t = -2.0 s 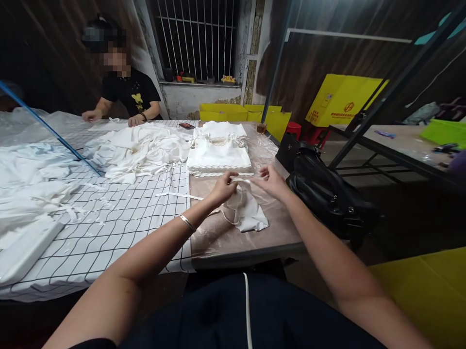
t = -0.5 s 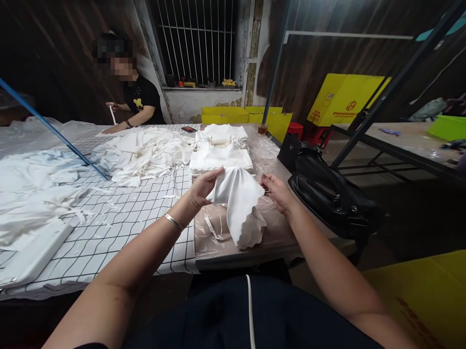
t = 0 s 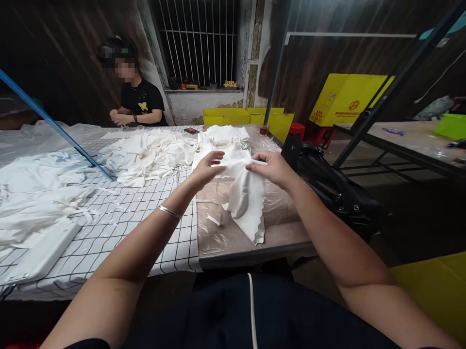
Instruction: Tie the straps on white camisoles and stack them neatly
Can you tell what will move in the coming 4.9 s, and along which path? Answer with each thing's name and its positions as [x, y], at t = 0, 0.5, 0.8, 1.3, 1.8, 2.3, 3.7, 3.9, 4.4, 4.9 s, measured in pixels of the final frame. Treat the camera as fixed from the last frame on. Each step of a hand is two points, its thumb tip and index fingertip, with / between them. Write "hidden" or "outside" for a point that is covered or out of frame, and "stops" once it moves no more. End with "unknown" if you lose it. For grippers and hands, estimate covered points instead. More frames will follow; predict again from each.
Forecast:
white camisole: [244, 192] [235, 162] [227, 151] [247, 120] [244, 159] [245, 222] [238, 234] [241, 236] [243, 236] [244, 231]
left hand: [232, 171]/[231, 157] [245, 136]/[244, 127] [219, 106]/[213, 99] [205, 80]/[194, 80] [204, 174]/[204, 176] [204, 241]/[209, 246] [210, 214]/[211, 213] [220, 210]/[221, 211] [236, 239]/[234, 220] [237, 238]/[235, 221]
right hand: [243, 166]/[251, 168] [244, 200]/[249, 190] [271, 173]/[273, 165] [296, 102]/[303, 99] [294, 166]/[289, 167] [293, 232]/[287, 234] [260, 227]/[257, 221] [232, 199]/[237, 206] [211, 184]/[211, 185] [214, 146]/[212, 146]

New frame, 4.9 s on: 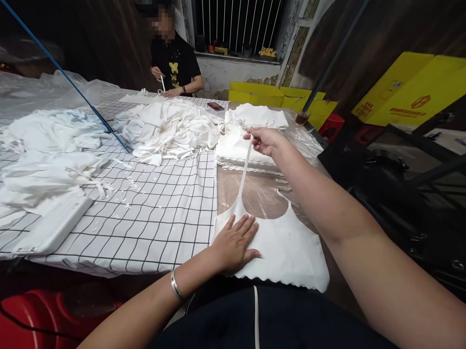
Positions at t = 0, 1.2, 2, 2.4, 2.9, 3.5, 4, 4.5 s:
white camisole: [273, 247] [256, 258] [264, 250] [264, 250] [262, 253] stops
left hand: [263, 253]/[259, 227] [250, 186]/[260, 193] [247, 235]/[241, 227] [248, 235]/[242, 228] [248, 232]/[242, 234] [246, 230]/[239, 235] [246, 230]/[237, 235] [243, 232]/[236, 236]
right hand: [249, 133]/[248, 133] [253, 239]/[248, 239] [264, 204]/[266, 203] [261, 210]/[265, 210] [250, 220]/[253, 219] [243, 225]/[249, 227] [246, 226]/[251, 229] [242, 224]/[246, 225]

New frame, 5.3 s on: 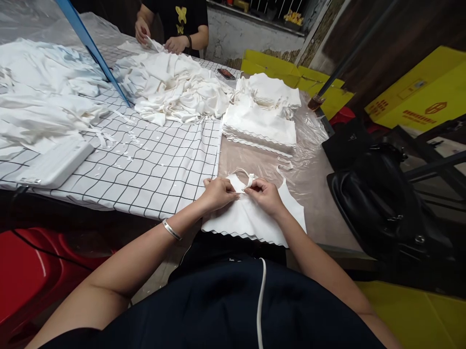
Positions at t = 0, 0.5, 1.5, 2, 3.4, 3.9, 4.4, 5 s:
white camisole: [253, 215] [253, 217] [257, 212] [254, 213] [270, 225] [269, 227] [262, 218] [256, 222]
left hand: [239, 197]/[233, 199] [238, 195]/[230, 200] [232, 244]/[245, 222] [231, 213]/[232, 210] [295, 176]/[313, 200] [312, 187]/[320, 189] [297, 186]/[293, 190] [274, 214]/[271, 208]
right hand: [245, 190]/[248, 191] [236, 191]/[240, 193] [228, 153]/[231, 152] [269, 223]/[263, 211] [315, 187]/[312, 185] [309, 211]/[300, 202] [298, 196]/[289, 204] [301, 197]/[297, 194]

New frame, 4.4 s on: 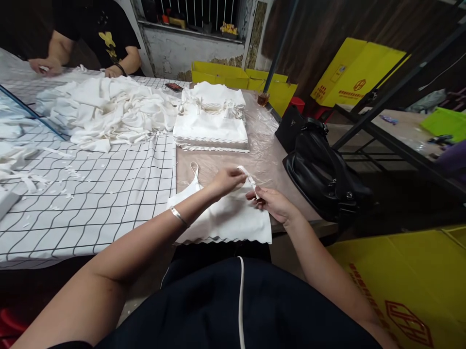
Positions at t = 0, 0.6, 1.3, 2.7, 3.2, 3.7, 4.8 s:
white camisole: [226, 217] [223, 222] [221, 223] [217, 218] [222, 200] [210, 80] [215, 124]
left hand: [250, 177]/[248, 182] [240, 210]/[237, 204] [243, 205]/[237, 207] [171, 218]/[161, 223] [165, 188]/[154, 186] unknown
right hand: [251, 187]/[249, 196] [254, 187]/[253, 185] [244, 198]/[246, 201] [266, 208]/[276, 211] [272, 179]/[279, 183] [248, 86]/[254, 84] [229, 126]/[235, 120]

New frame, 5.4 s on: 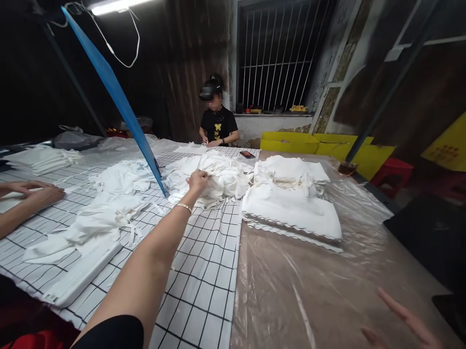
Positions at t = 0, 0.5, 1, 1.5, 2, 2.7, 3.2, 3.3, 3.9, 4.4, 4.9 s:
white camisole: [208, 184] [189, 171] [319, 347] outside outside [392, 203] outside outside outside [359, 255] outside
left hand: [209, 176]/[209, 177] [199, 114]/[193, 118] [344, 253]/[317, 241] outside [256, 316]/[258, 321] [280, 169]/[276, 167] outside/[255, 342] outside outside [277, 203]/[274, 192] outside

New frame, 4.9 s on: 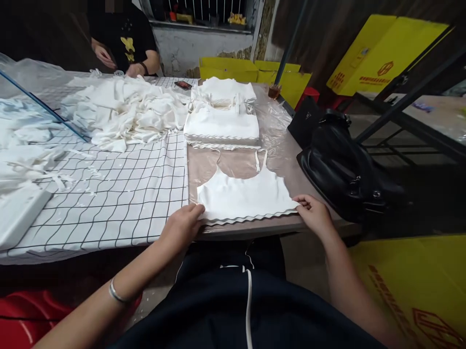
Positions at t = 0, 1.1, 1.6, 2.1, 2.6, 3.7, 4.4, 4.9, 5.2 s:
white camisole: [245, 197] [247, 202] [249, 202] [243, 201] [236, 203] [242, 207] [240, 207] [241, 208] [238, 204]
left hand: [196, 216]/[200, 215] [214, 160]/[209, 166] [215, 122]/[217, 125] [225, 122]/[234, 123] [229, 151]/[242, 146] [223, 196]/[220, 201] [222, 196]/[220, 200] [220, 196]/[220, 198] [235, 241]/[237, 214]
right hand: [297, 205]/[292, 200] [214, 197]/[213, 185] [205, 218]/[202, 194] [223, 178]/[217, 176] [227, 156]/[229, 162] [216, 190]/[222, 190] [215, 191]/[221, 191] [222, 193]/[225, 192] [217, 165]/[219, 161]

